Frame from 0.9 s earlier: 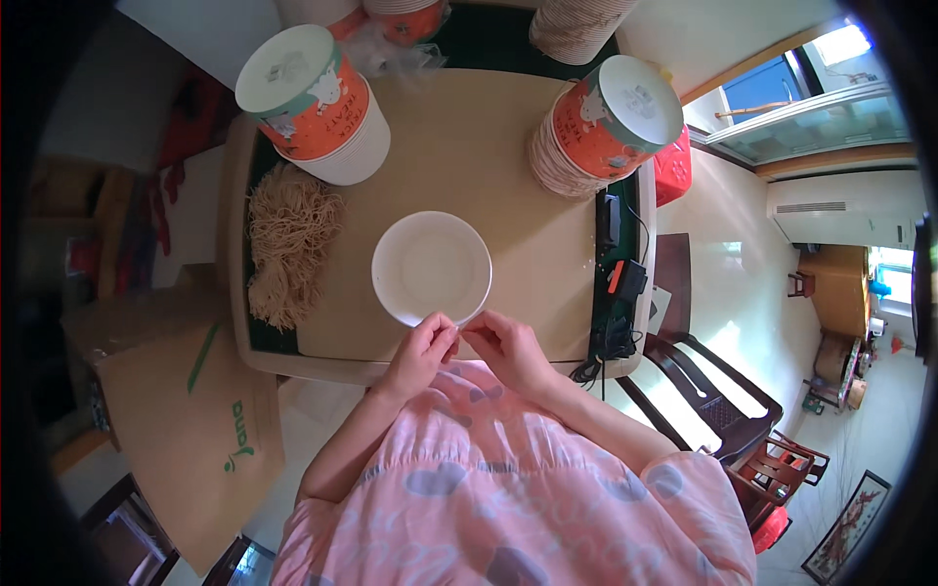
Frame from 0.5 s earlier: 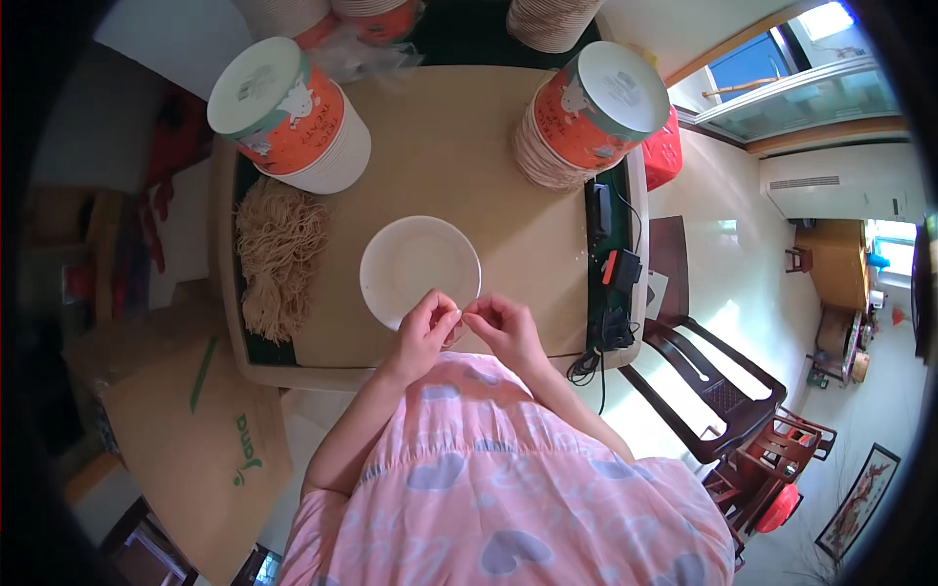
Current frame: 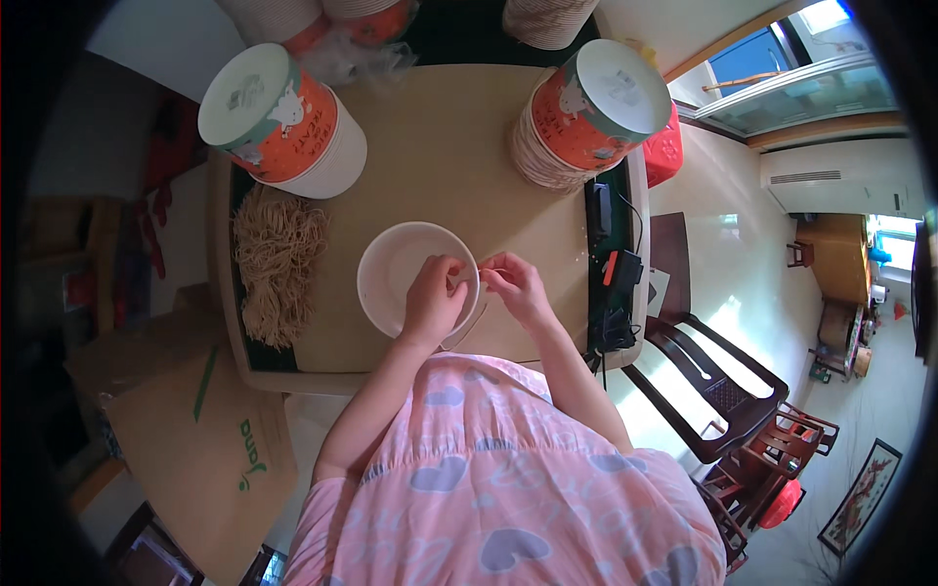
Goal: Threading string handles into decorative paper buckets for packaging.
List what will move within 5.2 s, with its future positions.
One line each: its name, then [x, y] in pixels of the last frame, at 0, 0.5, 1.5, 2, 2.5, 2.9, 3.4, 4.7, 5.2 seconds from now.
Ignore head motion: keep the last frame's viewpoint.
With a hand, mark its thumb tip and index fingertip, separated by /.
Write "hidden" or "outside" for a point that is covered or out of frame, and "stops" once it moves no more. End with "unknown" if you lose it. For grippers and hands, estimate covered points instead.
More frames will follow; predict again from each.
orange paper bucket with white interior: [416, 281] [411, 284] [401, 268] [391, 267] [394, 268] [405, 281] [413, 281] [392, 295] [392, 295]
beige string handle: [479, 315] [478, 315] [469, 286] [463, 337] [464, 339] [466, 327] [464, 330] [461, 294] [460, 280]
left hand: [464, 284]/[459, 269] [459, 291]/[458, 276] [449, 304]/[452, 274] [424, 299]/[429, 271] [427, 300]/[434, 273] [453, 287]/[458, 280] [465, 287]/[468, 283] [457, 299]/[449, 266] [457, 293]/[455, 272]
right hand: [484, 271]/[484, 269] [479, 279]/[478, 278] [475, 289]/[478, 289] [444, 283]/[445, 279] [445, 283]/[448, 280] [467, 287]/[467, 281] [481, 283]/[481, 285] [471, 300]/[460, 277] [477, 295]/[470, 274]

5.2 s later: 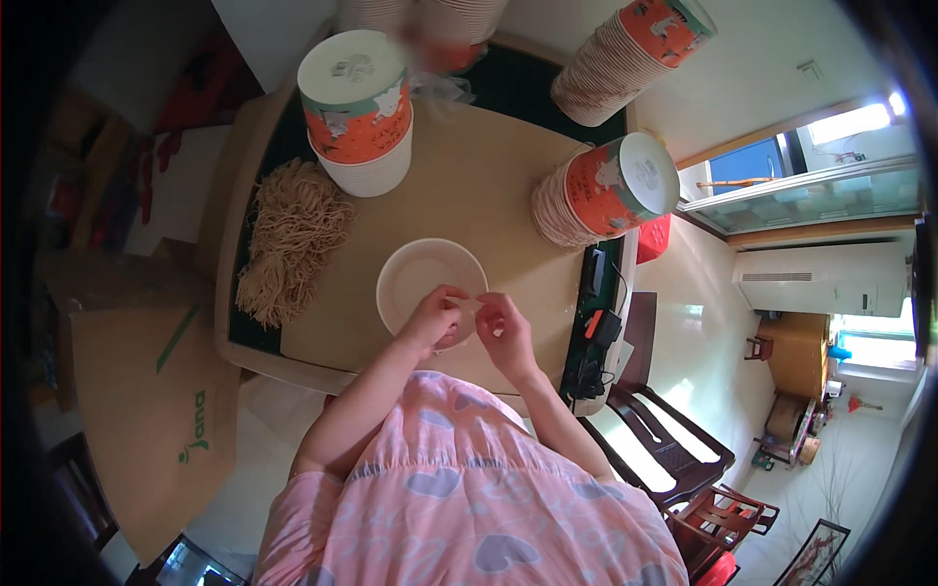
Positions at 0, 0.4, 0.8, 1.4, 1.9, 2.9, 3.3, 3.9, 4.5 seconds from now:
orange paper bucket with white interior: [431, 292] [431, 292] [431, 292] [431, 292] [431, 292] [431, 292] [419, 299] [414, 301] [411, 302]
beige string handle: [469, 303] [483, 313] [478, 311] [480, 314] [464, 319] [456, 330] [470, 318] stops
left hand: [462, 315]/[463, 296] [487, 321]/[485, 316] [482, 318]/[478, 318] [480, 322]/[475, 323] [454, 302]/[460, 312] [460, 316]/[458, 322] [465, 327]/[463, 323] [460, 325]/[458, 323] [456, 320]/[454, 317]
right hand: [481, 320]/[482, 299] [490, 316]/[498, 299] [497, 319]/[488, 296] [489, 316]/[500, 317] [475, 326]/[481, 325] [458, 335]/[463, 333] [474, 313]/[474, 315] [471, 322]/[467, 315] [467, 321]/[463, 320]

